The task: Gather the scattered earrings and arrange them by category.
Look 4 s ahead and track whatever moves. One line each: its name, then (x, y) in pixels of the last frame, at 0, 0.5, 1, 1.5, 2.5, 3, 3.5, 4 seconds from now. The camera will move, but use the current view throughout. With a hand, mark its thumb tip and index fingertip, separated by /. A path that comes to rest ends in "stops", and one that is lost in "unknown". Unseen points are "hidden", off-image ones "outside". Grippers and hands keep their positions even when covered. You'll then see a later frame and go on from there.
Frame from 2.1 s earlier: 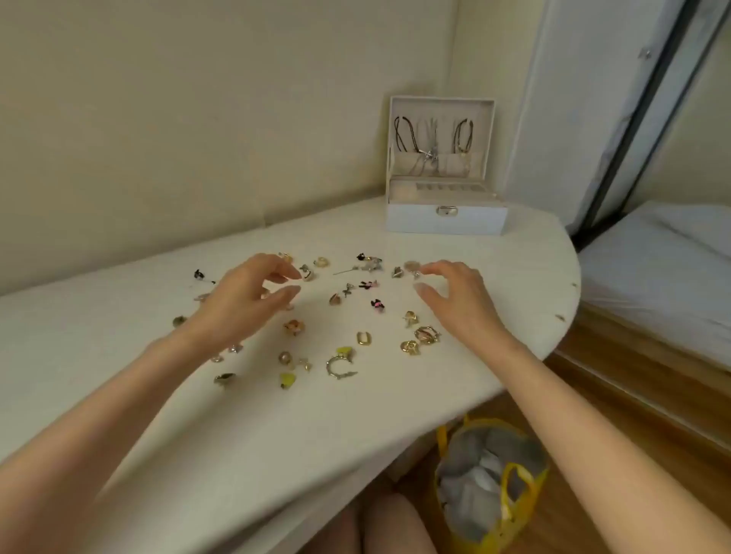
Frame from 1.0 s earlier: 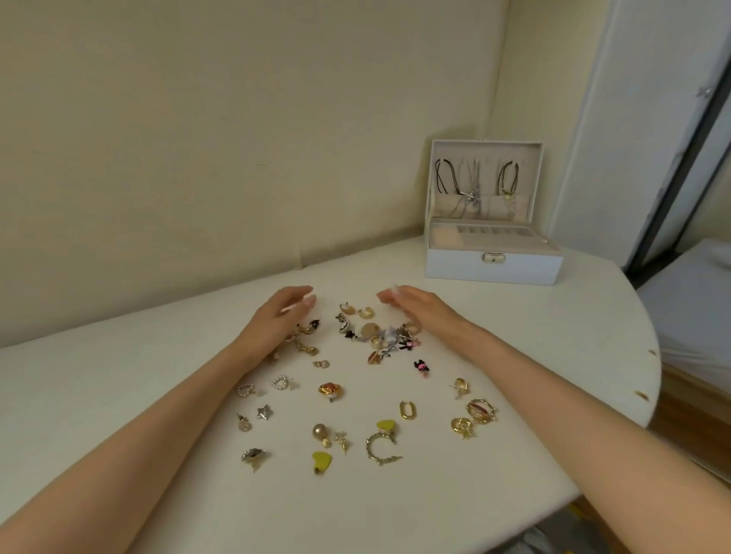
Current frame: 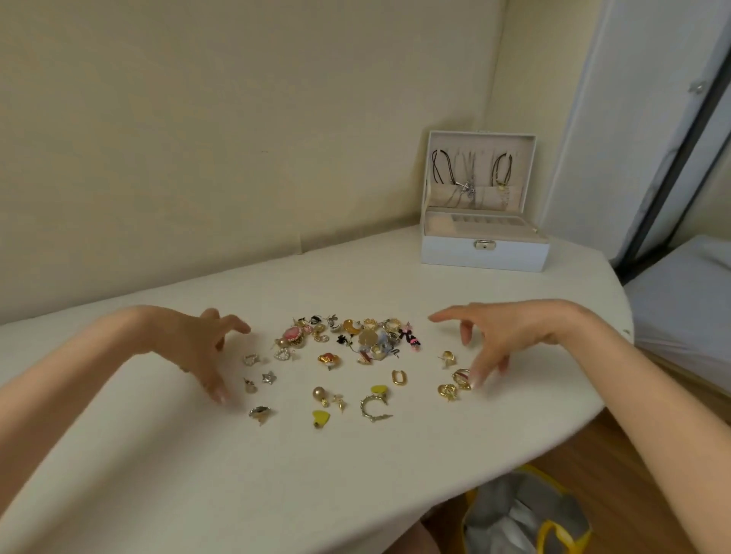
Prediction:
pink oval earring: (292, 335) (292, 335) (292, 335) (317, 331) (314, 323) stops
large thin textured hoop earring: (375, 408) (375, 408) (375, 408) (355, 384) (345, 363) stops
yellow heart earring: (321, 418) (321, 418) (321, 418) (325, 394) (331, 353) stops
pile of assorted earrings: (348, 348) (354, 344) (343, 342) (348, 347) (336, 335) (331, 342) stops
left hand: (232, 411)/(257, 336) (310, 373)/(311, 333) (290, 438)/(275, 384) (354, 392)/(324, 352) (330, 367)/(320, 314) (325, 362)/(319, 328) (329, 364)/(320, 323) (324, 360)/(312, 323)
right hand: (467, 387)/(426, 320) (399, 372)/(387, 327) (419, 419)/(405, 342) (354, 398)/(362, 326) (357, 348)/(349, 318) (353, 321)/(347, 316) (332, 329)/(337, 323) (325, 335)/(333, 327)

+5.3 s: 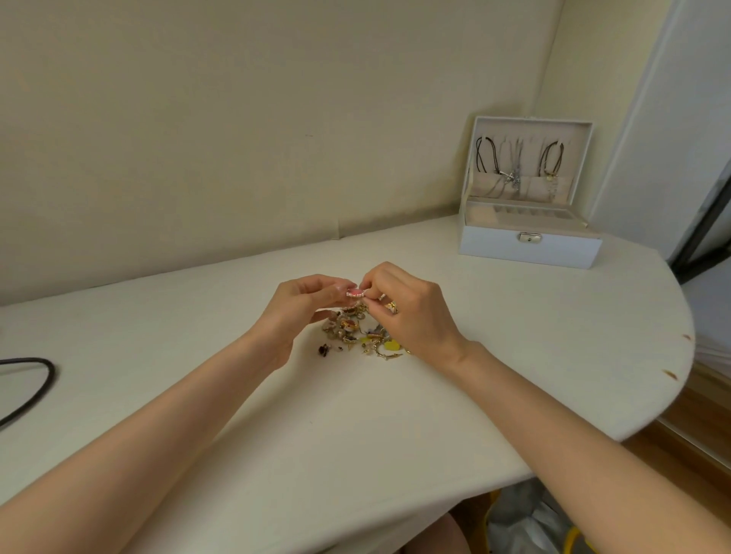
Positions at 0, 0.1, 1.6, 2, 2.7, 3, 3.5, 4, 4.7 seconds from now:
pink oval earring: (354, 294) (352, 294) (368, 295) (442, 307) (469, 304) (469, 302) (469, 302) (469, 302) hidden
pink oval earring: hidden hidden (403, 288) (486, 297) (488, 305) stops
left hand: (347, 285)/(356, 287) (346, 284)/(352, 284) (374, 298)/(375, 287) (443, 303)/(444, 294) (470, 301)/(467, 294) (456, 291)/(453, 284) (363, 294)/(372, 292) (355, 309)/(360, 305) (356, 328)/(352, 314)
right hand: (374, 292)/(374, 297) (372, 289)/(372, 297) (403, 286)/(400, 280) (479, 298)/(472, 288) (484, 309)/(486, 297) (485, 292)/(490, 286) (416, 305)/(402, 300) (388, 308)/(385, 302) (411, 302)/(411, 293)

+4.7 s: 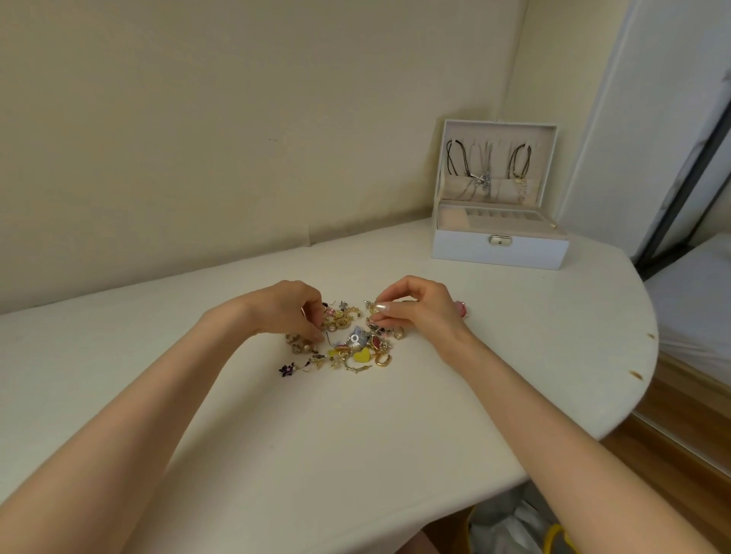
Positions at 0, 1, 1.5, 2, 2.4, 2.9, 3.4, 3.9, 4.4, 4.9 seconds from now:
round gold and orange earring: hidden hidden hidden (457, 305) (485, 312) stops
round gold and orange earring: hidden (388, 303) (399, 299) (473, 305) (503, 314) stops
small gold C-hoop earring: hidden hidden hidden hidden (376, 308) (376, 308) (376, 308) (376, 308) (380, 301) (384, 292)
left hand: (324, 341)/(320, 325) (317, 342)/(312, 330) (349, 300)/(344, 292) (455, 318)/(460, 308) (484, 317)/(484, 308) (496, 308)/(489, 298) (478, 309)/(471, 281) (336, 308)/(346, 303) (339, 308)/(343, 308) (369, 290)/(363, 297)
right hand: (380, 311)/(380, 301) (375, 314)/(376, 299) (383, 313)/(391, 297) (469, 315)/(467, 303) (502, 326)/(505, 310) (503, 325)/(501, 304) (494, 313)/(498, 287) (384, 310)/(379, 299) (367, 315)/(376, 311) (385, 292)/(386, 294)

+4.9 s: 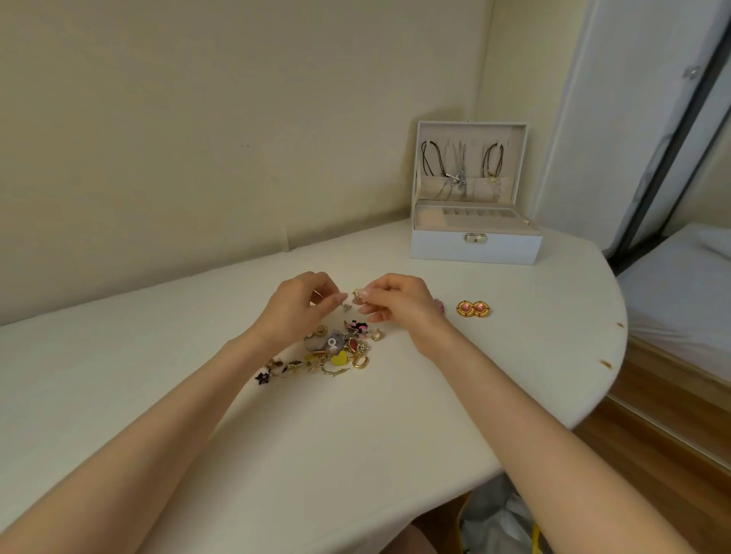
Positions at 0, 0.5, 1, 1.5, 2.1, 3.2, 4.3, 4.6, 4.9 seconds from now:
small gold C-hoop earring: (316, 296) (435, 321) (503, 331) hidden hidden (506, 310) stops
small gold C-hoop earring: (360, 295) (447, 313) (516, 317) (523, 312) hidden (527, 312) stops
large thin textured hoop earring: (333, 368) (333, 368) (333, 368) (333, 368) (333, 368) (333, 368) (333, 368) (313, 391) (311, 366)
left hand: (345, 293)/(339, 300) (428, 327)/(428, 321) (497, 328)/(497, 321) (511, 306)/(509, 299) (443, 364)/(448, 335) (267, 329)/(271, 326) (308, 356)/(303, 343) (327, 395)/(313, 372) (314, 377)/(307, 361)
right hand: (361, 294)/(361, 296) (449, 315)/(453, 315) (514, 318)/(520, 321) (527, 311)/(524, 311) (472, 320)/(469, 318) (354, 335)/(336, 325) (336, 342)/(318, 340) (332, 359)/(320, 350) (339, 341)/(332, 334)

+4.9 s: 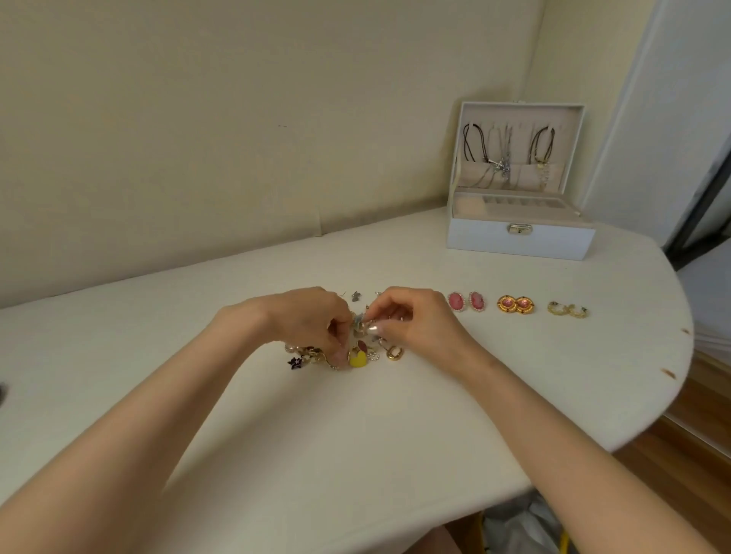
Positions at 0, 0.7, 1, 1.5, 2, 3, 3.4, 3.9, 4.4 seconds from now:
large thin textured hoop earring: (347, 355) (342, 304) (388, 311) (450, 332) (456, 325) stops
large thin textured hoop earring: (365, 326) (377, 310) (431, 315) (477, 337) (481, 328) stops
left hand: (347, 366)/(341, 349) (336, 306)/(348, 304) (389, 312)/(397, 311) (446, 325)/(454, 312) (451, 329)/(451, 311) (331, 318)/(334, 310) (323, 307)/(328, 305) (321, 308)/(327, 305) (341, 298)/(343, 298)
right hand: (373, 330)/(367, 322) (382, 313)/(373, 298) (433, 312)/(426, 306) (478, 333)/(470, 320) (476, 337)/(476, 318) (363, 307)/(357, 299) (344, 309)/(346, 310) (340, 312)/(336, 312) (351, 298)/(353, 295)

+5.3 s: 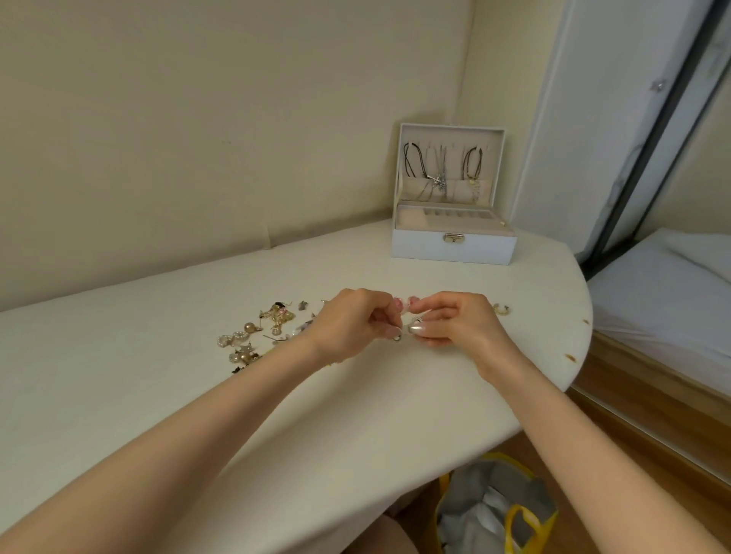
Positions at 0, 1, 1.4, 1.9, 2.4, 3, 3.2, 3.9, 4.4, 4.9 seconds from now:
silver oval earring: (396, 336) (449, 329) stops
silver oval earring: (415, 327) (461, 329) stops
left hand: (395, 331)/(398, 326) (447, 316)/(448, 309) (380, 304)/(380, 300) (263, 309)/(269, 307) (257, 332)/(254, 325) (256, 325)/(261, 317) (236, 307)/(246, 306) (231, 357)/(230, 341) (238, 324)/(238, 323) (290, 319)/(295, 317)
right hand: (415, 333)/(412, 317) (464, 329)/(458, 317) (420, 307)/(414, 305) (315, 302)/(307, 298) (308, 323)/(309, 311) (300, 348)/(291, 332) (294, 343)/(291, 335) (316, 295)/(317, 301) (317, 299)/(313, 308) (322, 296)/(321, 299)

